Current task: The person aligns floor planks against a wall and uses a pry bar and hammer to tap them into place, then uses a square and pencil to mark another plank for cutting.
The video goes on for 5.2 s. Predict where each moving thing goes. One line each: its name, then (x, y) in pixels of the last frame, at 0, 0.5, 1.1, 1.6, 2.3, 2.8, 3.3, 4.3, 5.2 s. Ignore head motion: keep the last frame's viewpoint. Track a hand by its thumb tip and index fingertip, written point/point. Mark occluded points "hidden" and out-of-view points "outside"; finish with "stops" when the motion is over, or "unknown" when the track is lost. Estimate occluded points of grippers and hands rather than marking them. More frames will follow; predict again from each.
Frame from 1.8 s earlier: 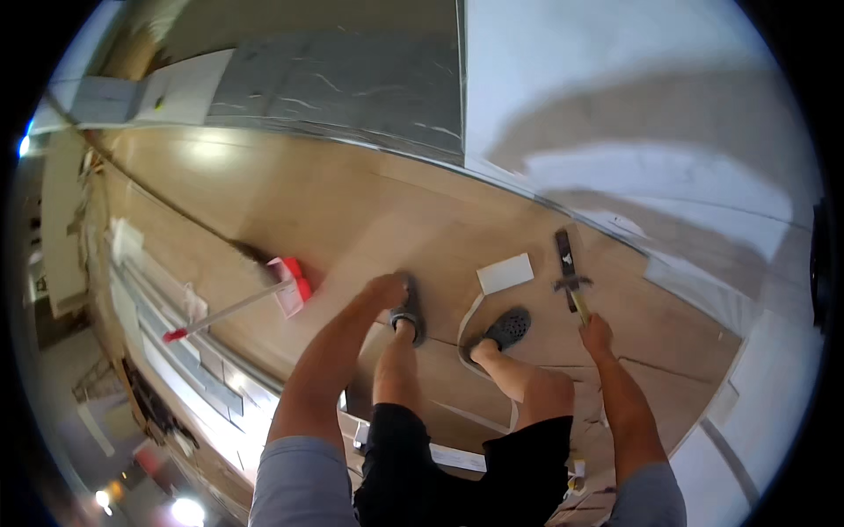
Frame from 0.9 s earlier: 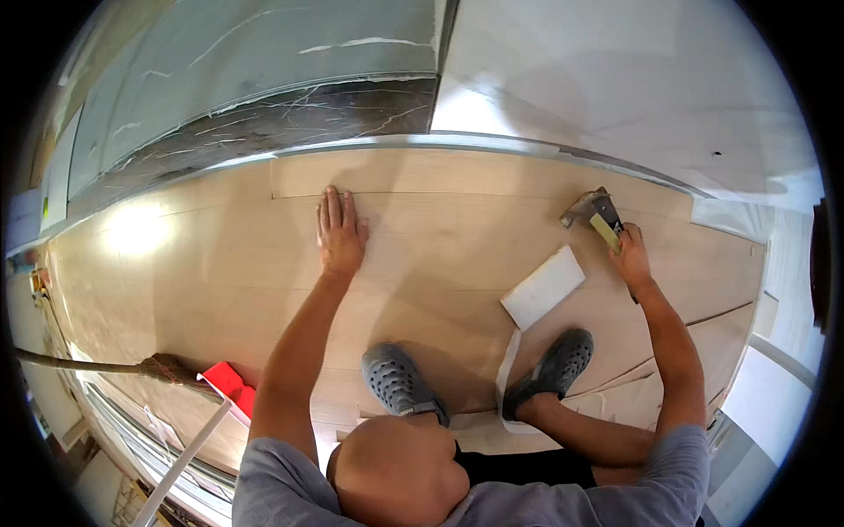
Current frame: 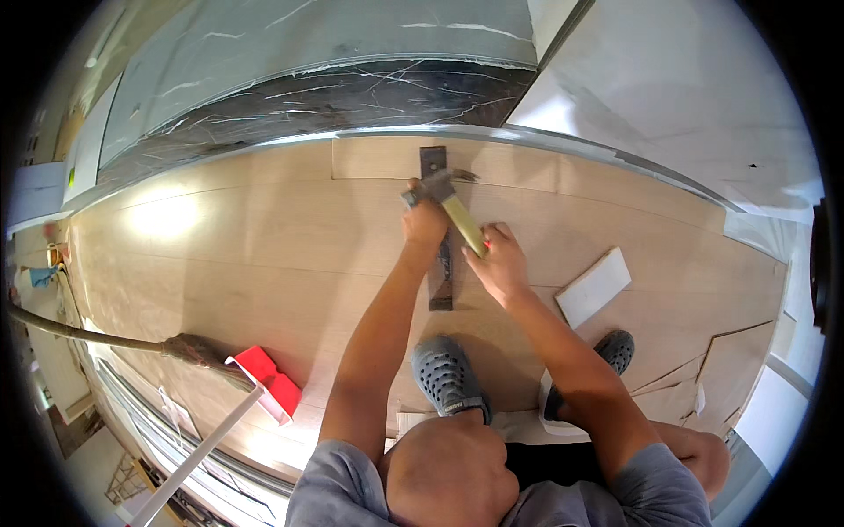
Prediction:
claw hammer with yellow handle: (464, 225) (523, 278) (443, 260) (433, 272) (435, 282) (438, 283) (444, 290) (566, 329) (638, 312)
black metal pull bar: (438, 235) (406, 212) (401, 215) (408, 212) (407, 218) (406, 221) (409, 222) (394, 226) (516, 236)
red pencil: (487, 242) (515, 261) (547, 283) stops
left hand: (448, 198)/(425, 190) (425, 176)/(396, 167) (429, 155)/(393, 150) (430, 152)/(402, 151) (424, 157)/(392, 147) (423, 161)/(389, 149) (422, 164)/(390, 146) (417, 168)/(387, 155) (523, 177)/(493, 174)
right hand: (469, 250)/(481, 236) (536, 297)/(543, 287) (453, 286)/(467, 274) (449, 292)/(449, 260) (448, 303)/(445, 272) (453, 298)/(447, 265) (459, 311)/(453, 279) (584, 348)/(584, 325) (650, 323)/(646, 307)

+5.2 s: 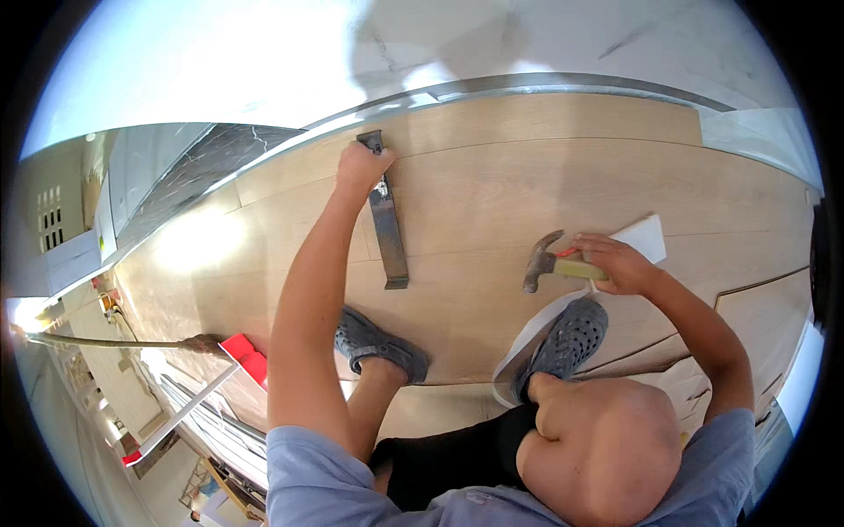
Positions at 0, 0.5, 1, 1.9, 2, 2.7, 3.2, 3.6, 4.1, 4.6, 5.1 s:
claw hammer with yellow handle: (576, 269) (467, 253) (430, 226) (470, 266) (484, 260) (657, 276) (663, 232) (676, 215) (662, 255) (689, 250) (693, 230)
black metal pull bar: (384, 213) (388, 199) (392, 197) (362, 210) (367, 208) (578, 190) (619, 185) (623, 192) (629, 190) (658, 187) (660, 186)
left hand: (389, 153)/(366, 159) (395, 142)/(369, 157) (401, 142)/(368, 151) (375, 154)/(353, 162) (376, 154)/(355, 161) (595, 134)/(567, 131) (629, 128)/(605, 132) (631, 137)/(606, 134) (636, 141)/(609, 136) (644, 142)/(640, 125) (633, 143)/(653, 135)
right hand: (597, 282)/(587, 262) (478, 274)/(478, 245) (444, 255)/(442, 221) (493, 295)/(495, 268) (508, 289)/(510, 264) (652, 297)/(660, 288) (676, 251)/(674, 237) (680, 243)/(677, 229) (677, 267)/(671, 251) (702, 257)/(698, 246) (704, 243)/(702, 234)

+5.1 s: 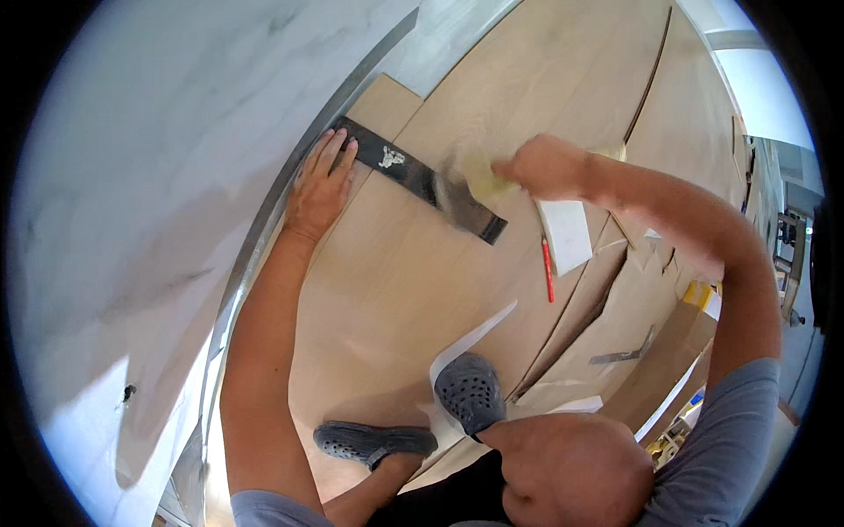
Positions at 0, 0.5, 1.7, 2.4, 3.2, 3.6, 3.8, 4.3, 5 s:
claw hammer with yellow handle: (491, 182) (501, 198) (435, 204) (382, 167) (330, 406) (341, 416) (329, 413) (327, 417) (340, 410)
black metal pull bar: (417, 177) (411, 178) (397, 164) (409, 188) (293, 385) (285, 393) stops
left hand: (350, 174)/(357, 143) (347, 177)/(359, 147) (356, 215)/(358, 173) (331, 465)/(318, 452) (256, 368)/(260, 368) (241, 360)/(248, 366) (242, 363)/(250, 369) (245, 370)/(222, 385) (248, 371)/(225, 383)
right hand: (516, 180)/(506, 171) (528, 186)/(512, 179) (448, 213)/(453, 193) (389, 187)/(395, 161) (345, 419)/(338, 401) (355, 427)/(350, 410) (345, 422)/(339, 408) (335, 417)/(332, 404) (355, 418)/(347, 402)

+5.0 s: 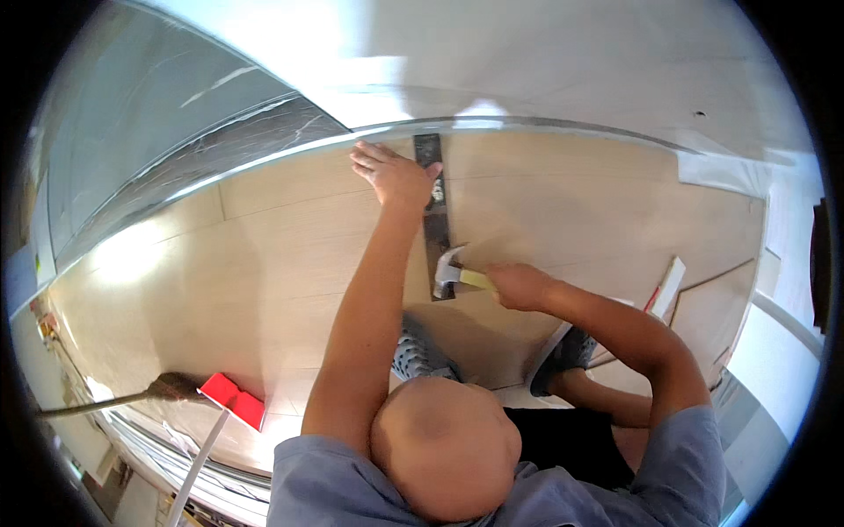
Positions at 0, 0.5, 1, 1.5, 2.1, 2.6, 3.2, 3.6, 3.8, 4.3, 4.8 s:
claw hammer with yellow handle: (477, 279) (474, 291) (390, 278) (352, 288) (352, 298) (457, 311) (671, 318) (644, 286) (638, 276) (663, 250) (666, 275)
black metal pull bar: (435, 219) (437, 222) (312, 237) (310, 237) (307, 236) (284, 262) (265, 262) (289, 265) (334, 276) (318, 230) (318, 230)
white tapping block: (667, 289) (667, 289) (667, 289) (667, 289) (667, 289) (667, 289) (667, 289) (667, 289) (661, 276) (675, 236) (683, 231)
left hand: (435, 166)/(376, 148) (441, 165)/(405, 156) (322, 181)/(295, 181) unknown
right hand: (493, 294)/(494, 277) (474, 310)/(486, 297) (395, 298)/(408, 280) (360, 300)/(371, 288) (358, 310)/(370, 297) (476, 326)/(478, 303) (660, 317)/(661, 328) (637, 286)/(644, 291) (633, 279)/(642, 278) (666, 252)/(666, 245) (660, 279)/(666, 266)

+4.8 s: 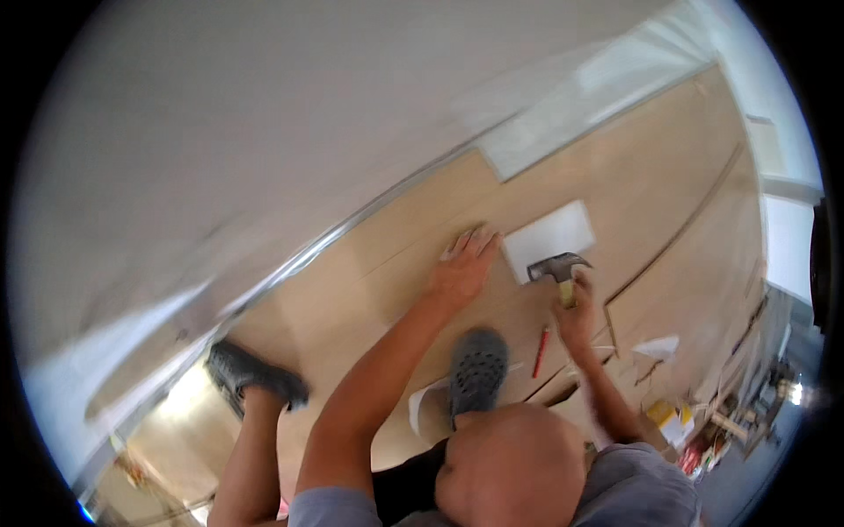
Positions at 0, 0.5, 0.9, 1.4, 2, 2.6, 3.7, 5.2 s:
claw hammer with yellow handle: (567, 290) (554, 208) (547, 181) (548, 172) (585, 158) (577, 154) (548, 123) (577, 151)
white tapping block: (547, 238) (522, 201) (513, 182) stops
left hand: (487, 265)/(489, 236) (503, 251)/(515, 223) (489, 220)/(496, 187) (492, 217)/(494, 170) (499, 216)/(492, 164) (500, 215)/(490, 163) (501, 198)/(481, 151) (527, 196)/(513, 154)
right hand: (557, 300)/(564, 278) (540, 212)/(543, 202) (530, 180)/(532, 172) (531, 168)/(528, 154) (567, 156)/(573, 157) (571, 156)/(575, 154) (548, 138)/(547, 127) (588, 157)/(588, 151)

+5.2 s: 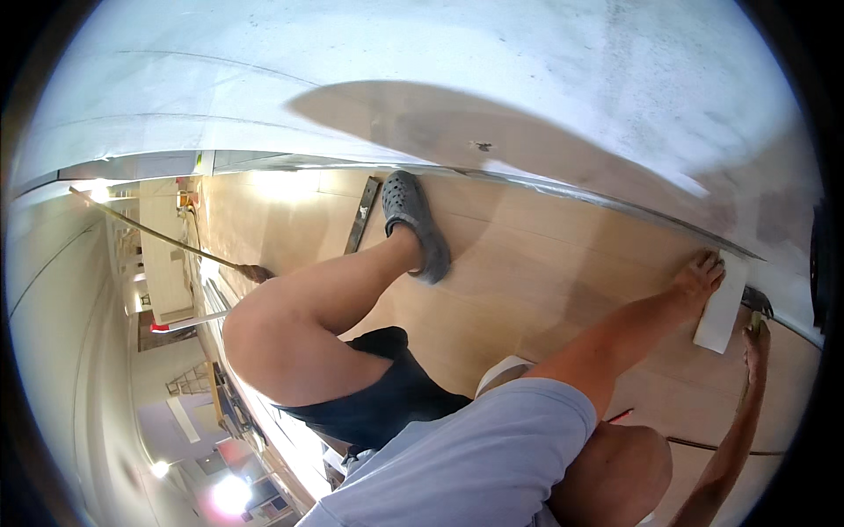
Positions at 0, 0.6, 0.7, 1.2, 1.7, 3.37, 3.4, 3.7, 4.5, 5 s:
claw hammer with yellow handle: (756, 320) (743, 332) (734, 336) (683, 386) (651, 320) (591, 333) stops
white tapping block: (721, 302) (721, 302) (721, 305) (693, 339) (633, 301) (606, 305) stops
red pencil: (618, 415) (618, 415) (618, 415) (618, 415) (618, 415) (618, 415) (618, 415) (618, 415) (621, 428) (628, 474)
left hand: (707, 312)/(726, 275) (705, 311)/(724, 273) (702, 309)/(720, 273) (613, 322)/(640, 303) (412, 282)/(427, 259) (363, 167)/(350, 162) (371, 177)/(360, 168) (369, 203)/(356, 191) (381, 231)/(391, 211) (533, 281)/(574, 278)
right hand: (753, 332)/(757, 328) (740, 324)/(741, 327) (736, 323)/(737, 325) (676, 364)/(681, 369) (642, 321)/(659, 311) (602, 411)/(612, 410) (598, 423)/(609, 422) (597, 444)/(606, 446) (610, 420)/(614, 423) (621, 465)/(624, 475)

